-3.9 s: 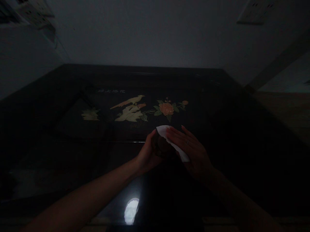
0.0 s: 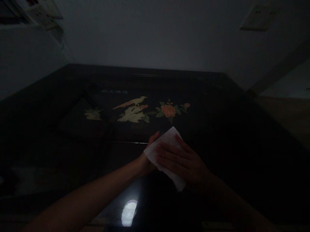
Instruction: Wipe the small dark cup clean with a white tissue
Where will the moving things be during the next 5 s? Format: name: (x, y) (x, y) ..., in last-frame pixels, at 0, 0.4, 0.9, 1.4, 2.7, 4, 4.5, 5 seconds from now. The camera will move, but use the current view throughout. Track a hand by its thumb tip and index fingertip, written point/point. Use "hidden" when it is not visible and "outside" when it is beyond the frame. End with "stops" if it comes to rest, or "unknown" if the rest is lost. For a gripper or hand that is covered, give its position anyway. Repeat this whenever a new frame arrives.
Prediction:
white tissue: (168, 155) (172, 157) (173, 148) (170, 153) (172, 155) (173, 153) (175, 157) (181, 148)
left hand: (158, 132)/(173, 141) (154, 128)/(168, 134) (157, 131)/(171, 134) (161, 132)/(173, 140) (161, 131)/(175, 141) (162, 132)/(176, 140) (157, 129)/(171, 135) (155, 130)/(168, 133)
right hand: (173, 175)/(156, 160) (176, 173)/(161, 160) (177, 159)/(165, 143) (173, 164)/(158, 149) (170, 174)/(157, 156) (175, 168)/(161, 150) (175, 173)/(163, 158) (179, 158)/(170, 145)

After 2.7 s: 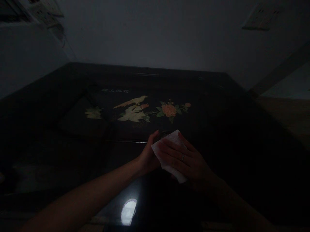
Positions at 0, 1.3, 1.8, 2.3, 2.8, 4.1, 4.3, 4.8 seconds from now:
white tissue: (171, 155) (173, 153) (174, 156) (180, 148) (174, 148) (174, 146) (174, 151) (168, 154)
left hand: (161, 130)/(174, 141) (161, 132)/(176, 140) (156, 129)/(170, 135) (154, 129)/(168, 133) (160, 133)/(174, 137) (152, 130)/(166, 132) (150, 129)/(163, 131) (156, 129)/(172, 136)
right hand: (169, 173)/(156, 155) (174, 167)/(160, 149) (174, 172)/(162, 157) (178, 157)/(169, 145) (174, 162)/(163, 146) (176, 157)/(167, 140) (175, 162)/(165, 147) (169, 167)/(156, 151)

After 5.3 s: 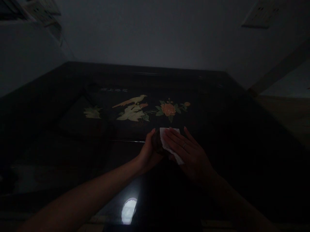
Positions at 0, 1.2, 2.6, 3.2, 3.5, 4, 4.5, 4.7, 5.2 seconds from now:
small dark glass cup: (162, 142) (162, 139) (165, 140) (170, 141) (177, 123) (190, 105) (195, 108) stops
white tissue: (172, 144) (169, 148) (196, 139) stops
left hand: (156, 129)/(170, 132) (155, 129)/(168, 133) (156, 128)/(170, 133) (169, 136)/(169, 126) (188, 133)/(177, 110) (199, 113)/(187, 91) (199, 117)/(193, 95) (201, 118)/(195, 96) (199, 119)/(196, 98)
right hand: (173, 154)/(162, 137) (171, 161)/(159, 144) (198, 128)/(198, 120) (203, 128)/(200, 119) (202, 129)/(197, 120) (203, 125)/(200, 119) (200, 126)/(199, 119) stops

